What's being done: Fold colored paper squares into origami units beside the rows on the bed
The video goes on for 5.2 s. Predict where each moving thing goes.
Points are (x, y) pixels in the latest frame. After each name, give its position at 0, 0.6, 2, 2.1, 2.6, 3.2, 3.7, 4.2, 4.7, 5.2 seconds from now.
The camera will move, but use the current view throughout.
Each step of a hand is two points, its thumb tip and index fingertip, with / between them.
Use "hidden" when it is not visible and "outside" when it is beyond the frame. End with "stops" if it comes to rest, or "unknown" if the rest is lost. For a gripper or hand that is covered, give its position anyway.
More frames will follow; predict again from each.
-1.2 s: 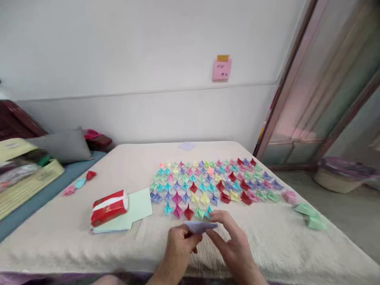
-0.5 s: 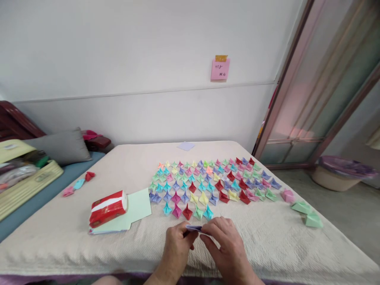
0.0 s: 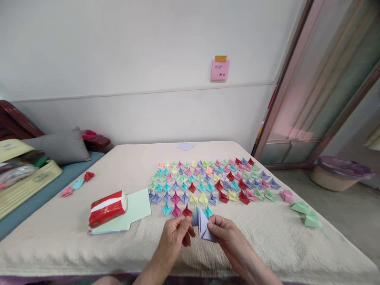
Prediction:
lavender folded origami paper: (203, 226) (202, 230) (199, 238) (199, 238) (200, 241) (197, 236) (199, 231) (199, 230) (199, 232) (199, 229)
left hand: (193, 219)/(195, 236) (198, 226)/(198, 223) (200, 229)/(201, 232) (199, 228)/(198, 234) (200, 230)/(198, 235) (197, 223)/(194, 227) (201, 230)/(199, 231) (197, 230)/(193, 226) (198, 230)/(200, 229) (196, 233)/(201, 236)
right hand: (206, 222)/(211, 231) (207, 226)/(210, 233) (203, 234)/(205, 228) (202, 236)/(204, 228) (200, 231)/(203, 239) (200, 230)/(201, 236) (203, 228)/(205, 230) (203, 230)/(208, 228) (201, 228)/(203, 231) (208, 233)/(207, 236)

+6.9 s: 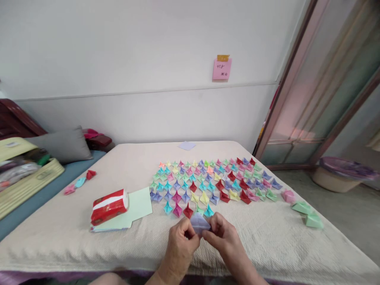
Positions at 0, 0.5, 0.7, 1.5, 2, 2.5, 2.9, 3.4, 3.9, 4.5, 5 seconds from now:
lavender folded origami paper: (199, 225) (202, 226) (203, 226) (198, 226) (195, 216) (202, 234) (201, 231) (200, 232) (200, 236) (200, 232) (200, 231)
left hand: (196, 234)/(190, 240) (204, 235)/(195, 233) (203, 228)/(200, 225) (193, 220)/(190, 232) (191, 220)/(192, 213) (201, 230)/(204, 226) (202, 229)/(198, 236) (199, 231)/(201, 225) (193, 233)/(198, 233) (198, 232)/(200, 225) (198, 229)/(198, 220)
right hand: (203, 231)/(216, 232) (202, 225)/(208, 236) (203, 225)/(207, 235) (203, 224)/(205, 232) (205, 226)/(205, 223) (203, 230)/(203, 232) (202, 231)/(205, 233) (201, 229)/(204, 232) (206, 239)/(200, 236) (208, 231)/(201, 233) (204, 226)/(202, 237)

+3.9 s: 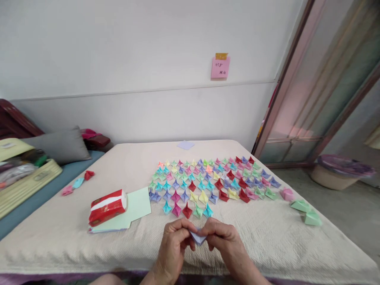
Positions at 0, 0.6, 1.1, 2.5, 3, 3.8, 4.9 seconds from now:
lavender folded origami paper: (198, 236) (199, 232) (198, 231) (202, 239) (202, 239) (201, 241) (197, 228)
left hand: (192, 233)/(197, 233) (197, 232)/(199, 224) (197, 229)/(197, 220) (196, 232)/(199, 236) (194, 228)/(197, 238) (198, 227)/(197, 240) (202, 231)/(199, 235)
right hand: (205, 238)/(199, 236) (206, 231)/(199, 233) (203, 226)/(201, 237) (200, 234)/(202, 241) (202, 234)/(205, 243) (201, 235)/(203, 247) (203, 228)/(208, 238)

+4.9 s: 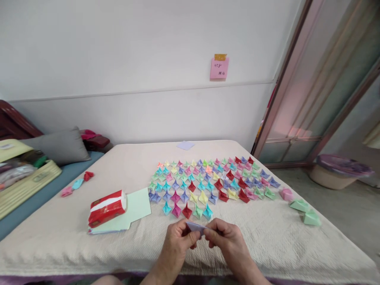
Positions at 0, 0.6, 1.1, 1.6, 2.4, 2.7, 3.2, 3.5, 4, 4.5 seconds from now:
lavender folded origami paper: (197, 229) (197, 225) (199, 227) (198, 228) (202, 235) (199, 233) (199, 231) (199, 230) (198, 232) (199, 234)
left hand: (202, 231)/(199, 235) (194, 223)/(191, 212) (198, 228)/(195, 213) (195, 229)/(195, 213) (201, 232)/(201, 234) (203, 234)/(203, 236) (200, 234)/(198, 235) (200, 234)/(196, 232) (200, 231)/(198, 231) (197, 235)/(196, 235)
right hand: (203, 229)/(207, 239) (203, 232)/(204, 230) (204, 234)/(205, 233) (203, 235)/(205, 238) (208, 234)/(206, 236) (202, 235)/(205, 236) (200, 235)/(202, 233) (201, 235)/(203, 233) (199, 232)/(201, 230) (196, 232)/(201, 235)

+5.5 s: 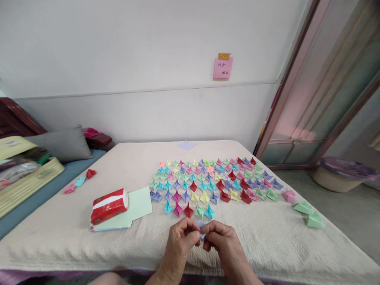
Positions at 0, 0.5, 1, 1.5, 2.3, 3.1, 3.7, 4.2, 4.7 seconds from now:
left hand: (199, 233)/(200, 234) (198, 230)/(196, 227) (198, 231)/(194, 220) (200, 231)/(197, 218) (197, 234)/(194, 209) (198, 230)/(196, 231) (201, 229)/(200, 231) (199, 231)/(199, 231) (198, 234)/(196, 233)
right hand: (205, 235)/(202, 233) (204, 232)/(200, 222) (205, 227)/(202, 240) (202, 231)/(209, 244) (208, 233)/(204, 216) (203, 238)/(205, 227) (198, 230)/(203, 234) (201, 232)/(204, 234) (199, 232)/(200, 233)

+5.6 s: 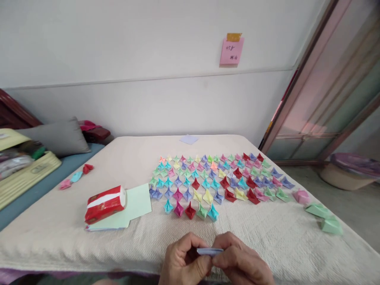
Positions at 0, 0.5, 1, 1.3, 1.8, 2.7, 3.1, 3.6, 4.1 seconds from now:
lavender folded origami paper: (210, 252) (209, 253) (210, 251) (208, 254) (201, 241) (204, 237) (202, 239) (205, 241) (205, 242)
left hand: (215, 255)/(210, 259) (208, 252)/(206, 261) (211, 253)/(209, 263) (206, 250)/(207, 263) (208, 239)/(204, 250) (206, 237)/(205, 229) (201, 230)/(203, 233) (203, 238)/(204, 224) (202, 240)/(206, 241)

